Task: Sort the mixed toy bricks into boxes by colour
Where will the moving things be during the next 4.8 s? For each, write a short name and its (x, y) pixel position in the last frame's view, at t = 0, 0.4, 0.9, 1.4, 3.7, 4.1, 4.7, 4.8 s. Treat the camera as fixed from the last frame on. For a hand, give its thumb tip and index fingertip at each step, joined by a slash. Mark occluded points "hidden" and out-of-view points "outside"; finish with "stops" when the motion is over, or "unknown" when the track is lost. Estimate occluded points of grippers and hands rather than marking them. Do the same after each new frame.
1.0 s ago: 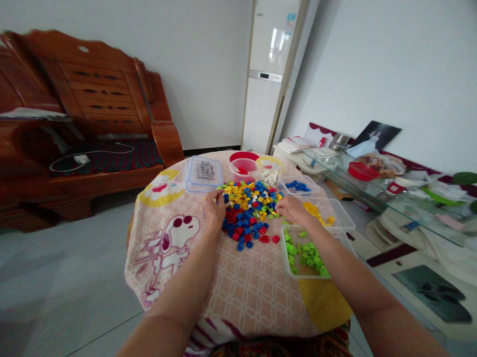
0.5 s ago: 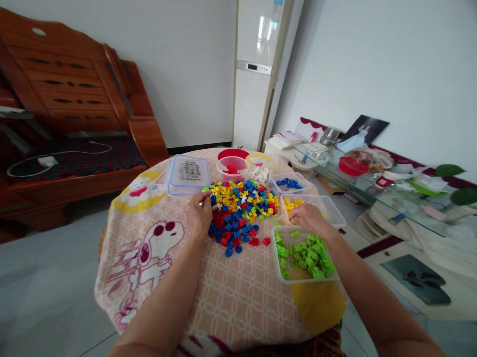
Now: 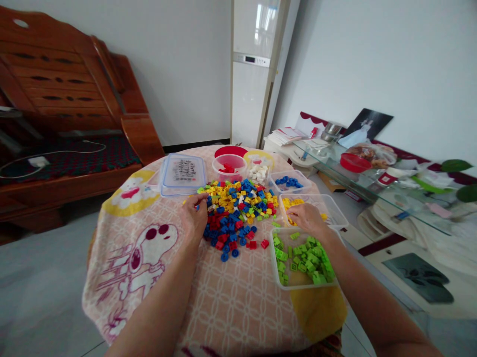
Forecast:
left hand: (203, 200)/(208, 195) (206, 201)/(211, 196) (205, 202)/(210, 197) (201, 201)/(207, 197) (208, 223)/(221, 208) (185, 220)/(184, 206) stops
right hand: (291, 214)/(290, 219) (293, 213)/(290, 218) (287, 215)/(287, 220) (284, 194)/(283, 198) (290, 229)/(282, 223) (276, 211)/(274, 212) unknown

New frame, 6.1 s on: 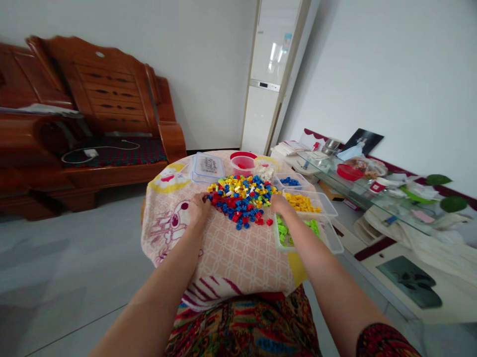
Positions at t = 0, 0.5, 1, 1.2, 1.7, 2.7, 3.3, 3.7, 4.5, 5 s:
right hand: (272, 209)/(270, 206) (281, 201)/(278, 203) (282, 206)/(279, 208) (274, 203)/(270, 206) (272, 207)/(268, 207) (289, 214)/(286, 216) (273, 205)/(267, 205) (272, 202)/(268, 202) (280, 205)/(275, 207) (265, 206)/(262, 206)

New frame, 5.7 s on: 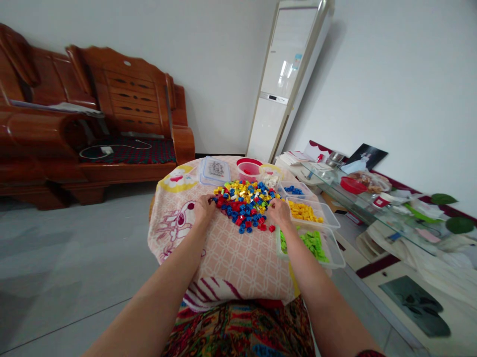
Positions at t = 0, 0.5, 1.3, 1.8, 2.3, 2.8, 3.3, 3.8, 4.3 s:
clear plastic box of green bricks: (310, 246) (310, 246) (316, 245) (321, 247) stops
pile of mixed toy bricks: (245, 203) (245, 203) (245, 203) (245, 203) (245, 203) (245, 203) (251, 203) (250, 198) (253, 195)
left hand: (212, 202)/(214, 196) (212, 202)/(215, 196) (212, 202)/(216, 196) (212, 202)/(215, 196) (212, 202)/(215, 196) (213, 202)/(216, 196) (228, 203)/(224, 195) (248, 224)/(247, 202) (251, 216)/(252, 200)
right hand: (271, 207)/(269, 206) (286, 223)/(283, 218) (283, 232)/(277, 221) (289, 233)/(282, 222) (290, 234)/(283, 223) (290, 234)/(284, 223) (270, 234)/(269, 223) (253, 222)/(257, 210) (258, 215)/(260, 209)

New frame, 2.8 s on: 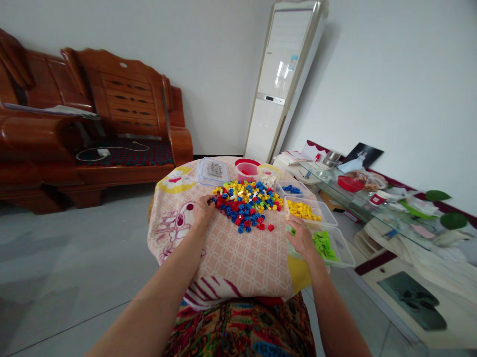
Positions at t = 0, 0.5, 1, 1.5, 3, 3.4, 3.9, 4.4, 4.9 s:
pile of mixed toy bricks: (246, 203) (249, 202) (249, 198) (254, 193) (252, 186) (255, 178) stops
left hand: (212, 203)/(214, 196) (226, 204)/(223, 196) (247, 224)/(245, 202) (250, 215)/(251, 200) (253, 186)/(253, 180) (234, 176)/(235, 174) (242, 182)/(244, 181) stops
right hand: (288, 232)/(282, 222) (268, 234)/(267, 222) (252, 221)/(256, 210) (257, 215)/(259, 209) (267, 182)/(268, 182) (275, 186)/(272, 184) (271, 186)/(270, 183) (284, 186)/(285, 181) (271, 188)/(269, 188)

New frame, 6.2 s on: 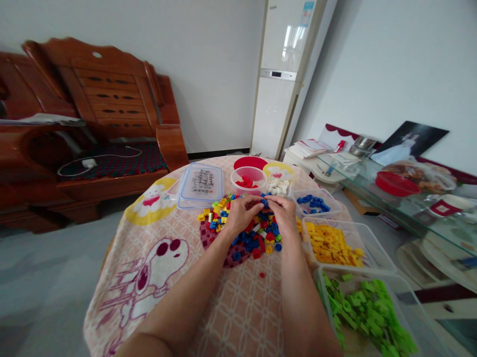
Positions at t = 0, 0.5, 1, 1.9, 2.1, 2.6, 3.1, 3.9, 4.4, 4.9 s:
left hand: (263, 204)/(264, 201) (260, 199)/(259, 202) (258, 197)/(258, 202) (263, 201)/(261, 209) (264, 201)/(262, 207) (256, 195)/(256, 200) (250, 191)/(249, 185) (243, 199)/(249, 192) (245, 206)/(249, 206) (244, 195)/(245, 193)
right hand: (266, 199)/(262, 198) (264, 201)/(262, 198) (297, 198)/(301, 188) (265, 200)/(263, 201) (272, 197)/(271, 196) (305, 203)/(304, 197) (282, 205)/(276, 207) (275, 203)/(269, 197) stops

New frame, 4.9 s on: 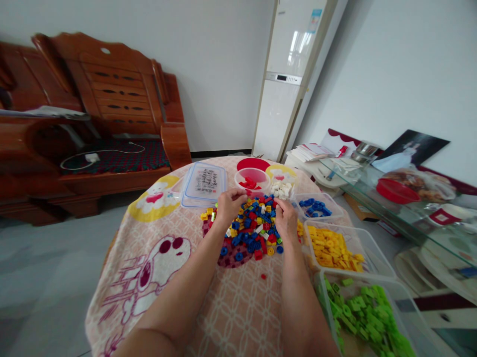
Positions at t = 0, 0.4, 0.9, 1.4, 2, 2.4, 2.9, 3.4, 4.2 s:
left hand: (248, 196)/(248, 194) (255, 199)/(255, 191) (254, 217)/(254, 216) (253, 195)/(249, 200) (248, 193)/(248, 185) (231, 195)/(234, 190) (236, 201)/(241, 197) stops
right hand: (278, 206)/(271, 199) (276, 207)/(270, 200) (276, 207)/(270, 202) (276, 207)/(271, 203) (282, 206)/(275, 201) (283, 209)/(278, 206) (280, 210)/(275, 212) (289, 207)/(284, 208) (295, 207)/(289, 203)

